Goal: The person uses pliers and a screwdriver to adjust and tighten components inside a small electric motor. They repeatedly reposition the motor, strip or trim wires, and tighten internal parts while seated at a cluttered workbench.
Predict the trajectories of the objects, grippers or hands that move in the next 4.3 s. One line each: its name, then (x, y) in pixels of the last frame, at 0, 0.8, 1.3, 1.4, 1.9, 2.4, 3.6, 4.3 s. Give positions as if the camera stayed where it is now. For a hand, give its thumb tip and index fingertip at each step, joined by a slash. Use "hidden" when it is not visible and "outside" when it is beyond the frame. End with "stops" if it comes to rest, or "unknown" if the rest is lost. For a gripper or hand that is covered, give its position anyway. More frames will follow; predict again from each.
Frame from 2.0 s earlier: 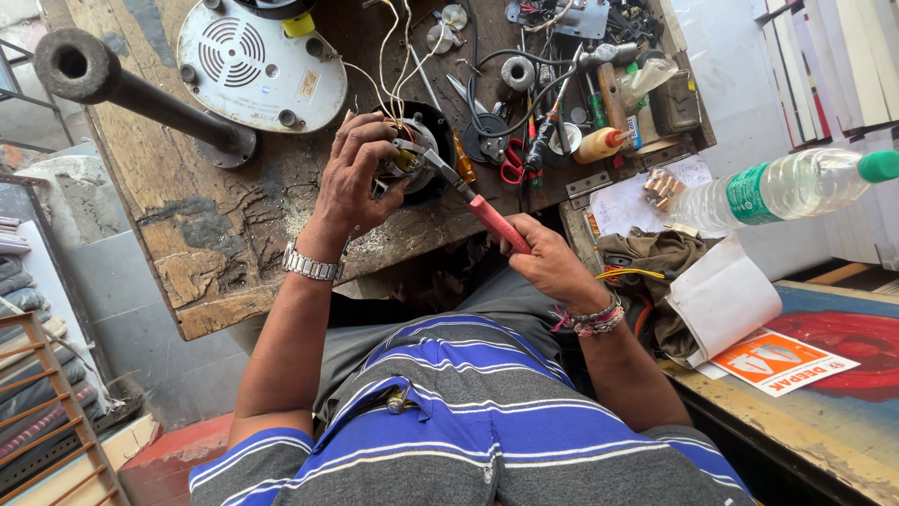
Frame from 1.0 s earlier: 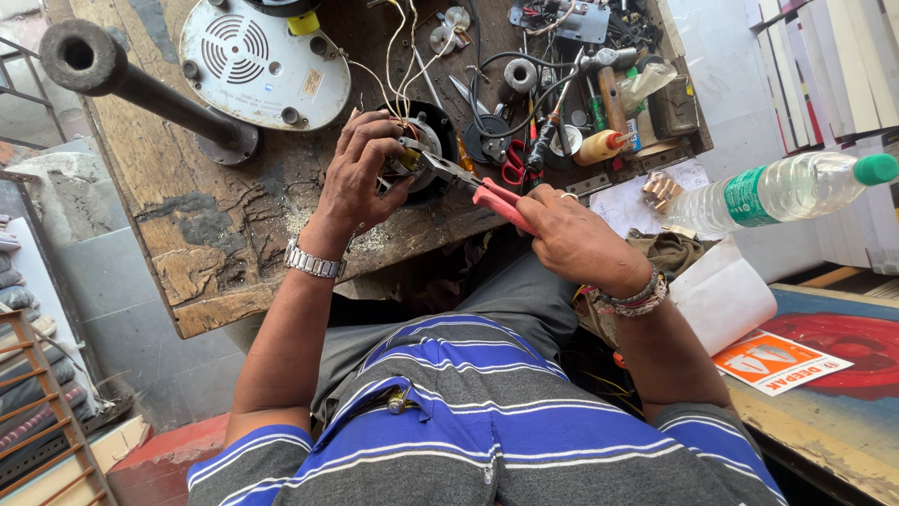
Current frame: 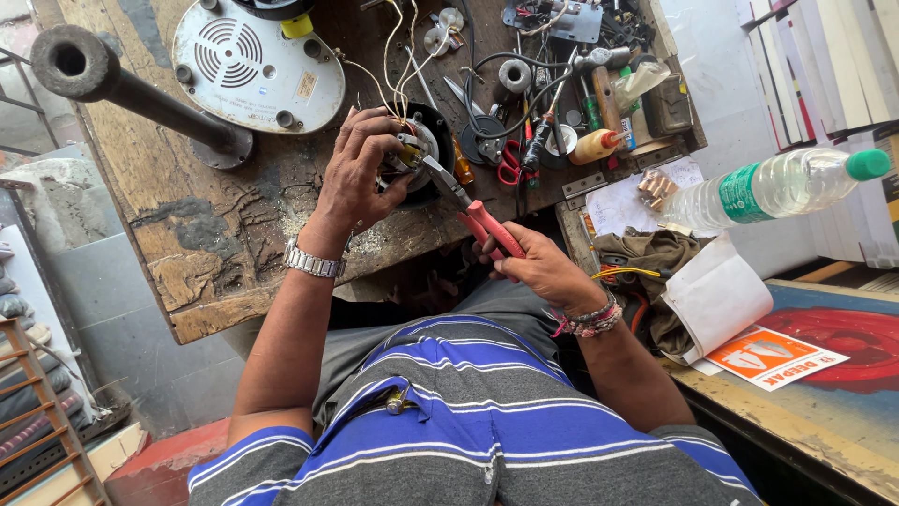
red-handled pliers: (469, 207) (476, 215) (479, 205) (480, 198) (480, 203) (486, 206) (497, 201) (429, 218)
left hand: (407, 179)/(401, 146) (416, 180)/(412, 144) (423, 172)/(421, 138) (428, 166)/(427, 140) (425, 169)/(429, 146) (428, 173)/(432, 147) (429, 162)/(421, 127) (426, 153)/(417, 116)
right hand: (497, 266)/(482, 245) (496, 272)/(495, 256) (503, 254)/(497, 241) (497, 246)/(489, 234) (497, 249)/(496, 231) (503, 254)/(500, 226) (505, 251)/(508, 223) (469, 227)/(461, 207)

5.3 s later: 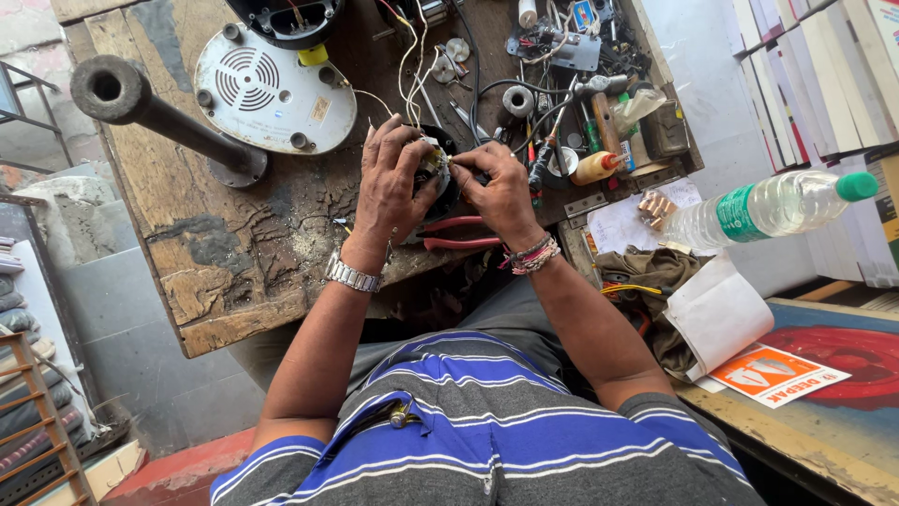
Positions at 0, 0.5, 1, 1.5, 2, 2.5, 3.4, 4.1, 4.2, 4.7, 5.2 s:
right hand: (451, 169)/(452, 160) (454, 158)/(454, 152) (446, 156)/(455, 155) (441, 166)/(447, 153) (442, 158)/(443, 144) (452, 163)/(450, 157) (451, 164)/(453, 150) (444, 163)/(445, 154) (445, 163)/(447, 155) (447, 164)/(452, 165) (458, 266)/(454, 233)

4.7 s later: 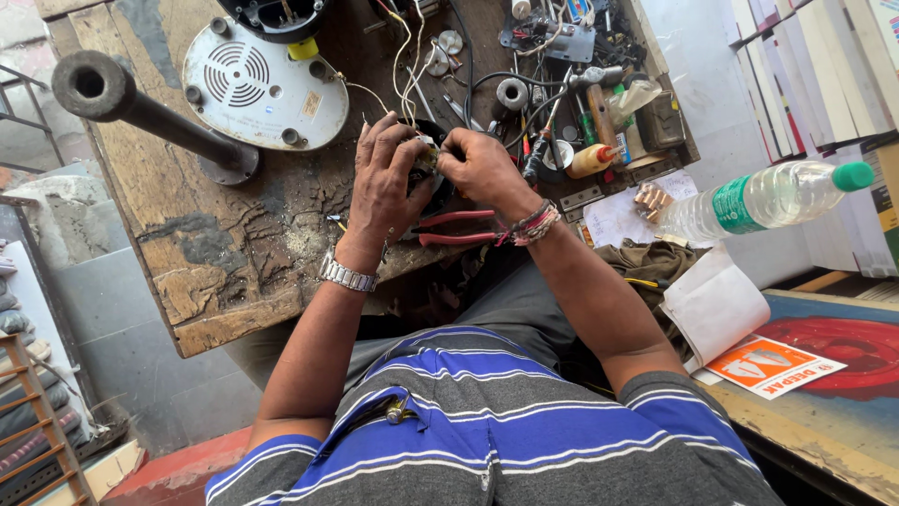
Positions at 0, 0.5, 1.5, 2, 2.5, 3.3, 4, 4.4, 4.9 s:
red-handled pliers: (431, 229) (431, 231) (491, 216) (504, 183) (502, 185) (498, 188) (487, 197) (484, 205) (481, 204)
right hand: (442, 159)/(446, 160) (454, 262)/(450, 228) (504, 267)/(495, 250) (537, 230)/(507, 186) (532, 229)/(513, 194) (536, 230)/(515, 209) (498, 246)/(488, 216) (500, 249)/(490, 218) (492, 260)/(478, 227)

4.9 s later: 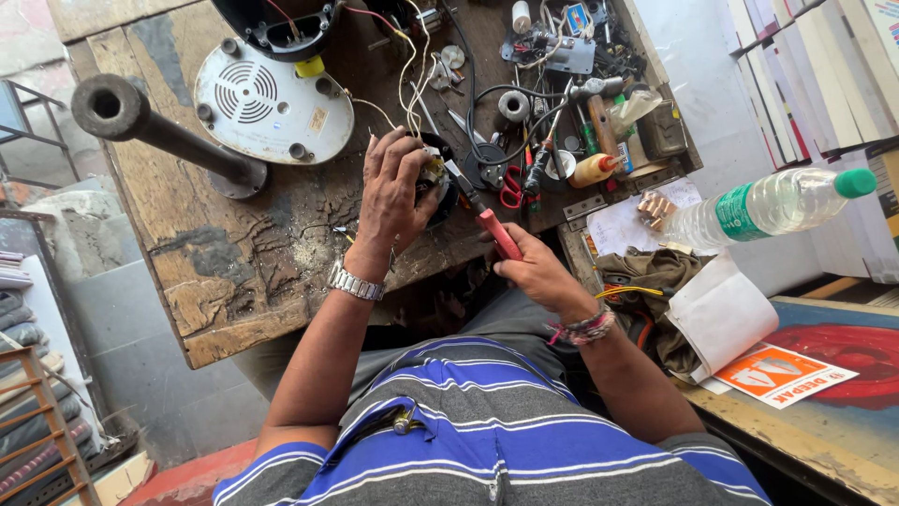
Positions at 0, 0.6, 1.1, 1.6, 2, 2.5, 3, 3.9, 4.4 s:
red-handled pliers: (485, 214) (492, 202) (496, 202) (490, 205) (498, 215) (495, 215) (500, 215) (508, 239) (486, 236)
right hand: (496, 269)/(482, 237) (515, 251)/(501, 213) (527, 247)/(504, 212) (515, 249)/(503, 216) (516, 260)/(508, 225) (512, 260)/(504, 224) (511, 265)/(508, 225) (530, 283)/(509, 237) (508, 283)/(491, 245)

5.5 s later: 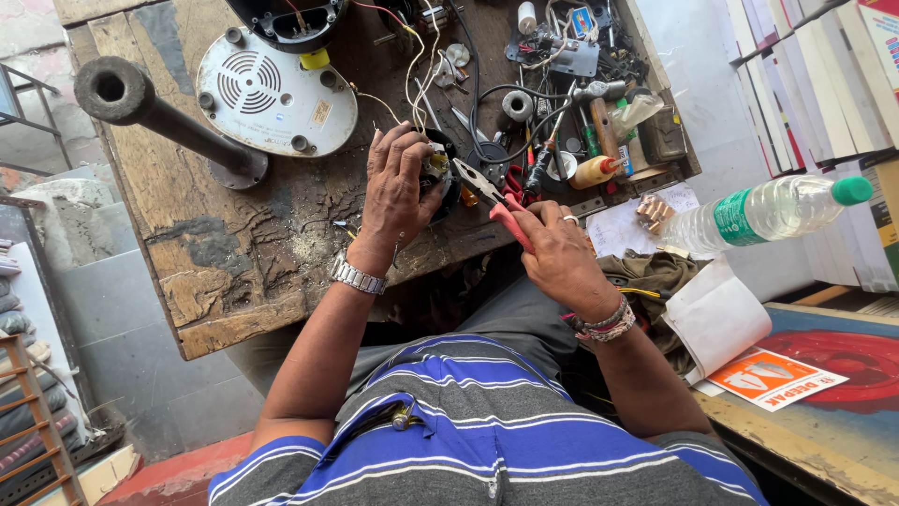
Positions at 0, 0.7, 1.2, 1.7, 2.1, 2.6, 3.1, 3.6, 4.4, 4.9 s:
red-handled pliers: (501, 205) (507, 250) (524, 210) (508, 213) (493, 208) (488, 205) (490, 208) (502, 191) (511, 205) (515, 247)
left hand: (441, 185)/(430, 149) (443, 184)/(429, 149) (439, 184)/(426, 148) (442, 186)/(439, 165) (438, 188)/(443, 171) (441, 186)/(431, 158) (440, 186)/(429, 156) (440, 185)/(431, 153) (442, 183)/(429, 153) (441, 187)/(441, 165)
right hand: (531, 253)/(511, 204) (526, 294)/(506, 259) (531, 258)/(531, 231) (515, 262)/(507, 230) (508, 261)/(508, 229) (504, 258)/(496, 229) (511, 257)/(498, 231) (531, 243)/(508, 193) (546, 233)/(522, 203) (546, 288)/(516, 249)

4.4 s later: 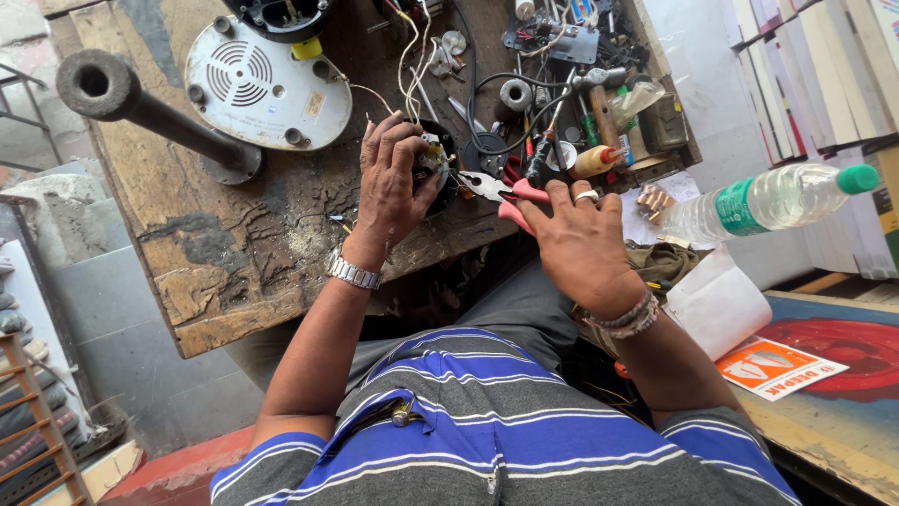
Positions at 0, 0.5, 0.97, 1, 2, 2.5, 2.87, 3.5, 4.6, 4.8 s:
red-handled pliers: (510, 197) (515, 239) (486, 263) (486, 264) (493, 204) (503, 211) (503, 221) (501, 218) stops
left hand: (440, 175)/(426, 145) (438, 179)/(438, 157) (431, 178)/(436, 158) (432, 178)/(436, 157) (437, 175)/(426, 152) (439, 176)/(428, 154) (443, 177)/(430, 152) (461, 196)/(442, 177) (452, 214)/(445, 211) (473, 212)/(466, 213)
right hand: (546, 225)/(521, 195) (546, 280)/(515, 241) (516, 307)/(492, 263) (517, 306)/(493, 261) (509, 256)/(505, 212) (529, 257)/(509, 218) (524, 264)/(507, 228) (516, 274)/(500, 246) (523, 267)/(508, 240) (528, 269)/(497, 226)

